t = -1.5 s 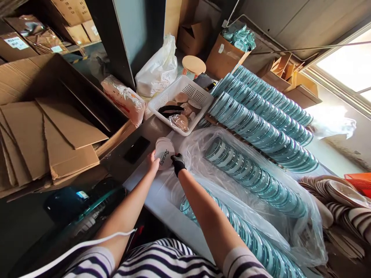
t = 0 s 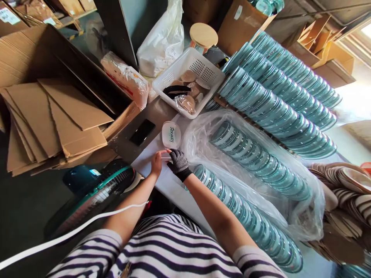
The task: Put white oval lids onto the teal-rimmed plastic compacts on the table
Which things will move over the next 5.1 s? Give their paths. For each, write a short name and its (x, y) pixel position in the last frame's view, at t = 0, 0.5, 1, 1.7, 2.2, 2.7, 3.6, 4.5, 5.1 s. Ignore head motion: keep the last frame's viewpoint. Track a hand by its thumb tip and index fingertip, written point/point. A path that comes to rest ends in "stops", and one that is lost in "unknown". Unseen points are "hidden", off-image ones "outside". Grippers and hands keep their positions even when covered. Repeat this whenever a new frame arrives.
stack of white oval Sbeauty lids: (165, 156) (175, 159) (268, 235) outside outside outside outside (338, 277) outside
left hand: (159, 152)/(166, 152) (163, 156)/(162, 151) (237, 210)/(227, 194) outside/(297, 263) (306, 277)/(286, 262) (289, 251)/(274, 233) (308, 246)/(303, 236) (296, 241)/(292, 234) (300, 254)/(299, 247)

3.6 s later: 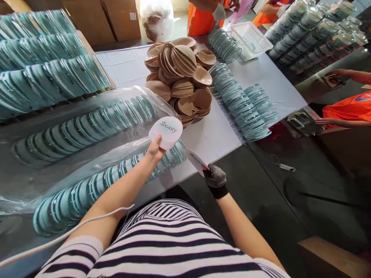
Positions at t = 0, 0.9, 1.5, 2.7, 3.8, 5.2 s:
stack of white oval Sbeauty lids: (166, 131) (171, 135) (168, 142) (158, 136) (160, 137) (145, 142)
left hand: (161, 135)/(162, 130) (168, 136)/(168, 134) (167, 144)/(166, 140) (156, 139)/(155, 134) (159, 139)/(158, 135) (144, 143)/(143, 139)
right hand: (204, 165)/(204, 166) (182, 161)/(179, 160) (179, 147)/(179, 138) (185, 168)/(186, 167) unknown

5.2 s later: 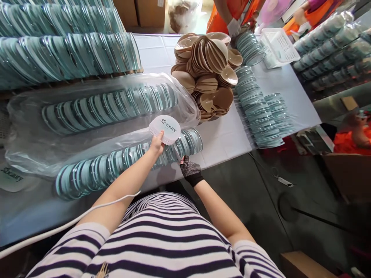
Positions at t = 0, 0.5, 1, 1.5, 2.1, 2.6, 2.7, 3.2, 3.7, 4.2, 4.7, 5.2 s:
stack of white oval Sbeauty lids: (165, 129) (164, 128) (164, 127) (164, 127) (167, 131) (157, 135) (155, 133) (154, 133) (156, 135) (156, 140) (136, 139) (139, 139)
white oval Sbeauty lid: hidden hidden hidden hidden hidden hidden (181, 160) (172, 159) hidden hidden hidden hidden
white oval Sbeauty lid: hidden hidden hidden hidden hidden hidden hidden hidden hidden hidden (174, 139) (159, 162)
left hand: (163, 130)/(163, 127) (162, 130)/(161, 126) (162, 129)/(161, 124) (161, 129)/(162, 125) (164, 134)/(163, 129) (156, 136)/(155, 132) (152, 134)/(153, 130) (151, 134)/(153, 130) (152, 136)/(154, 132) (152, 140)/(153, 136) (135, 142)/(134, 135) (135, 140)/(136, 135)
right hand: (180, 160)/(182, 159) (177, 155)/(177, 156) (176, 150)/(173, 150) (174, 149)/(175, 150) (181, 140)/(183, 135) unknown

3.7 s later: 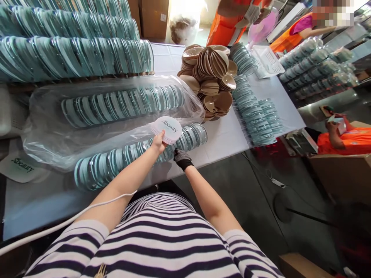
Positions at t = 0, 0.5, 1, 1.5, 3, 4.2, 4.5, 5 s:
stack of white oval Sbeauty lids: (167, 130) (167, 134) (151, 132) (152, 133) (145, 139) (138, 135) (142, 139) (129, 138)
white oval Sbeauty lid: hidden hidden (185, 133) (168, 155) hidden hidden hidden hidden
left hand: (164, 130)/(165, 127) (164, 134)/(164, 131) (150, 134)/(149, 129) (149, 133)/(149, 129) (144, 139)/(145, 135) (137, 136)/(138, 133) (138, 140)/(139, 135) (129, 139)/(129, 135)
right hand: (175, 154)/(173, 153) (183, 134)/(183, 129) (188, 139)/(187, 140) (172, 163)/(172, 160) (167, 146)/(167, 144) (152, 162)/(151, 164) (156, 141)/(159, 133) (162, 165)/(165, 162)

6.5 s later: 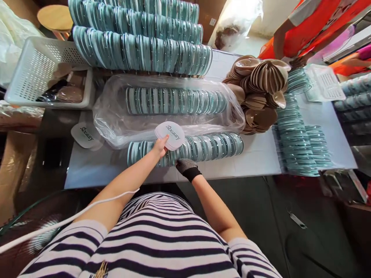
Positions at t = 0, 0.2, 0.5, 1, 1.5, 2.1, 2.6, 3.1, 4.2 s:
stack of white oval Sbeauty lids: (170, 135) (172, 140) (158, 146) (157, 136) (158, 137) (157, 138) (148, 135) (145, 134) (148, 144)
white oval Sbeauty lid: hidden hidden (167, 144) (169, 166) hidden hidden hidden hidden hidden
white oval Sbeauty lid: hidden hidden hidden hidden hidden hidden (171, 149) (156, 157) hidden
left hand: (169, 135)/(169, 132) (170, 140)/(170, 137) (163, 147)/(163, 144) (156, 136)/(157, 132) (156, 137)/(157, 133) (157, 139)/(157, 135) (148, 137)/(149, 133) (144, 134)/(144, 130) (148, 142)/(148, 139)
right hand: (176, 161)/(177, 164) (185, 145)/(189, 137) (171, 154)/(170, 150) (169, 178)/(170, 174) (167, 165)/(168, 165) (172, 147)/(177, 139) (171, 161)/(174, 157) (154, 169)/(158, 166) (159, 152)/(166, 140)

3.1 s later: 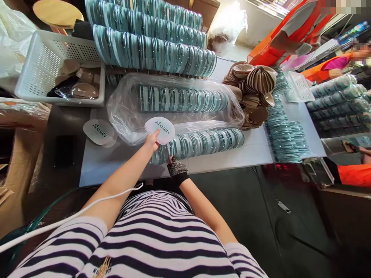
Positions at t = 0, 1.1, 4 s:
stack of white oval Sbeauty lids: (160, 130) (167, 138) (118, 156)
left hand: (160, 130)/(159, 126) (167, 136)/(167, 133) (116, 159)/(99, 160)
right hand: (169, 163)/(171, 160) (178, 145)/(182, 135) (154, 157)/(159, 161)

